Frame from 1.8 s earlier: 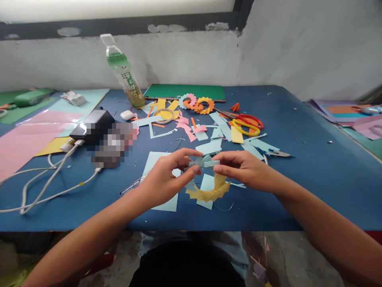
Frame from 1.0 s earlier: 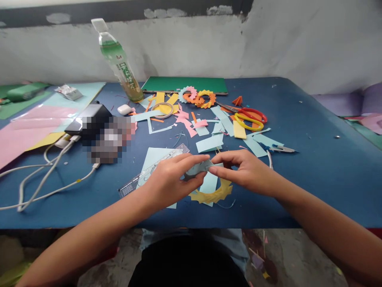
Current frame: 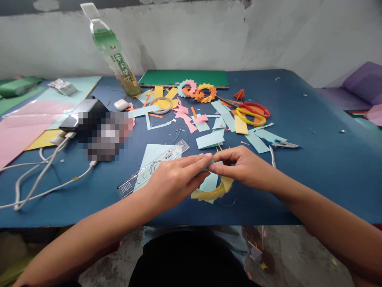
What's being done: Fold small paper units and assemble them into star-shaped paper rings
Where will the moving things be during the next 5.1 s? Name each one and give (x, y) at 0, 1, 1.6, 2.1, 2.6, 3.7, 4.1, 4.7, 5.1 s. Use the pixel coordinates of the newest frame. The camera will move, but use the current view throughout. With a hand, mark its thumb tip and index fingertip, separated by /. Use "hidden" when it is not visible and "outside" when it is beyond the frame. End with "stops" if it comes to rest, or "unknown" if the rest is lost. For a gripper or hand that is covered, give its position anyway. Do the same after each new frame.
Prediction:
yellow and light blue paper star ring: (211, 179) (210, 162) (215, 173) (214, 171) (208, 168) (212, 169) (212, 182) (202, 152) (208, 175)
left hand: (205, 172)/(212, 159) (206, 185)/(211, 191) (215, 201)/(207, 209) (206, 202)/(208, 211) (210, 200)/(208, 207) (201, 171)/(209, 168) (205, 169)/(219, 160) (188, 143)/(187, 130) (205, 164)/(204, 144)
right hand: (207, 169)/(212, 176) (221, 182)/(208, 182) (241, 189)/(216, 200) (228, 185)/(219, 200) (220, 180)/(212, 191) (221, 171)/(208, 164) (214, 164)/(223, 179) (222, 152)/(208, 154) (212, 162)/(213, 174)

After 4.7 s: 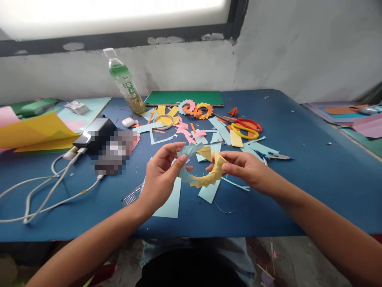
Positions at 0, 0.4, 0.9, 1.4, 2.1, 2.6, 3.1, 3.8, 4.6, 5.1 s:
yellow and light blue paper star ring: (201, 165) (207, 186) (208, 192) (206, 189) (202, 173) (205, 165) (204, 167) (201, 176) (202, 183) (206, 184)
left hand: (189, 157)/(188, 146) (204, 175)/(203, 157) (207, 182)/(209, 174) (204, 179)/(209, 171) (195, 169)/(194, 159) (194, 167)/(190, 149) (193, 168)/(190, 148) (197, 173)/(206, 162) (201, 176)/(210, 167) (201, 175)/(207, 164)
right hand: (218, 165)/(207, 166) (210, 174)/(212, 185) (206, 181)/(212, 192) (205, 177)/(209, 187) (214, 165)/(207, 165) (219, 157)/(214, 161) (218, 159)/(213, 162) (210, 174)/(204, 172) (207, 173)/(200, 174) (209, 170)/(204, 171)

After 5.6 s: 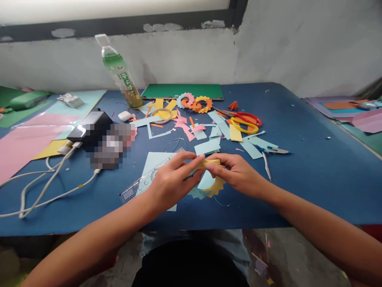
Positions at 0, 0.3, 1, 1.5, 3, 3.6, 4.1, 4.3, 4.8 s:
yellow and light blue paper star ring: (205, 179) (205, 179) (205, 180) (205, 178) (203, 173) (208, 179) (211, 182) (210, 183) (206, 187)
left hand: (200, 170)/(207, 160) (200, 170)/(206, 160) (201, 171)/(206, 160) (200, 170)/(206, 159) (203, 189)/(203, 193) (199, 200)/(204, 203) (201, 203)/(206, 203) (202, 205)/(206, 204) (198, 206)/(205, 206)
right hand: (205, 166)/(204, 174) (205, 167)/(205, 176) (206, 167)/(206, 176) (206, 167)/(202, 174) (213, 186)/(202, 188) (221, 189)/(211, 200) (224, 187)/(220, 202) (223, 195)/(219, 208) (219, 197)/(213, 203)

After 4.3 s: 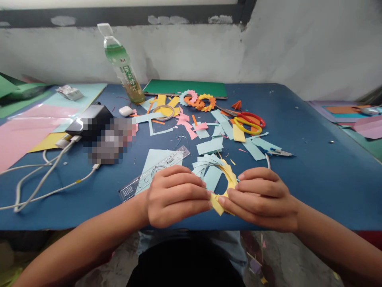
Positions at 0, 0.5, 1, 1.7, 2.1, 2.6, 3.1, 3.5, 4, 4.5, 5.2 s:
yellow and light blue paper star ring: (215, 183) (211, 188) (210, 184) (211, 180) (214, 182) (209, 175) (219, 175) (232, 197) (229, 205) (226, 200) (224, 189)
blue and silver drawing compass: (271, 153) (271, 153) (271, 153) (271, 153) (271, 153) (271, 153) (266, 155) (322, 178) (313, 202) (294, 254) (292, 158)
left hand: (207, 206)/(210, 205) (203, 207)/(210, 208) (201, 204)/(205, 206) (205, 202)/(204, 204) (207, 195)/(206, 192) (202, 181)/(207, 182) (201, 181)/(211, 177) (206, 195)/(216, 190) (207, 204)/(215, 192) (207, 203)/(214, 190) (204, 190)/(211, 188)
right hand: (227, 196)/(222, 210) (225, 199)/(218, 204) (225, 198)/(219, 199) (224, 195)/(219, 197) (227, 193)/(218, 197) (265, 143)/(253, 144) (263, 165)/(274, 172) (280, 190)/(291, 193) (250, 205)/(259, 210) (247, 217)/(248, 228) (274, 168)/(271, 170)

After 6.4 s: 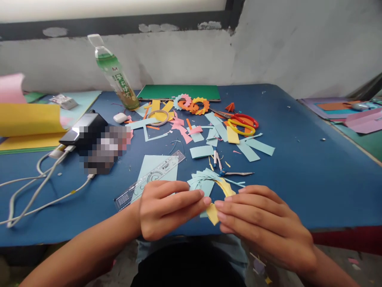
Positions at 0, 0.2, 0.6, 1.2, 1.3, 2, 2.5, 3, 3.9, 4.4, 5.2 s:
yellow and light blue paper star ring: (212, 195) (210, 194) (209, 191) (209, 196) (207, 197) (208, 190) (210, 198) (209, 198) (213, 211) (208, 207) (202, 181)
left hand: (195, 202)/(208, 201) (194, 201)/(207, 199) (194, 199)/(207, 198) (196, 204)/(206, 205) (196, 205)/(207, 205) (197, 199)/(205, 197) (196, 205)/(208, 201) (197, 207)/(207, 206) (198, 212)/(208, 210) (203, 213)/(204, 215) (191, 172)/(197, 157)
right hand: (225, 221)/(218, 219) (222, 217)/(216, 214) (232, 209)/(217, 208) (224, 213)/(213, 212) (224, 214)/(212, 213) (231, 209)/(214, 208) (223, 212)/(214, 213) (221, 213)/(215, 213) (218, 225)/(214, 224) (227, 220)/(219, 224) (209, 166)/(203, 174)

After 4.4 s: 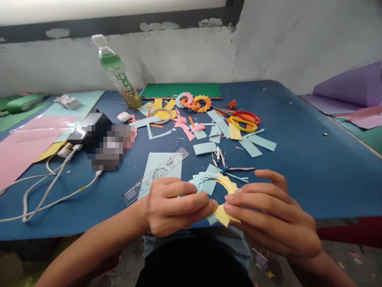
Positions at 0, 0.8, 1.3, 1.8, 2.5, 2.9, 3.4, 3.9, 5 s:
yellow and light blue paper star ring: (215, 198) (208, 174) (208, 178) (201, 175) (199, 171) (200, 179) (199, 177) (199, 181) (199, 185)
left hand: (210, 203)/(211, 205) (197, 166)/(203, 151) (202, 169)/(209, 157) (198, 161)/(204, 152) (195, 158)/(197, 149) (199, 162)/(204, 160) (198, 158)/(198, 160) (203, 160)/(201, 167) (203, 162)/(200, 170)
right hand: (233, 208)/(226, 212) (215, 159)/(208, 168) (212, 160)/(209, 170) (212, 162)/(212, 173) (213, 158)/(214, 170) (211, 166)/(216, 177) (211, 163)/(217, 176) (207, 167)/(213, 178) (209, 169)/(220, 181)

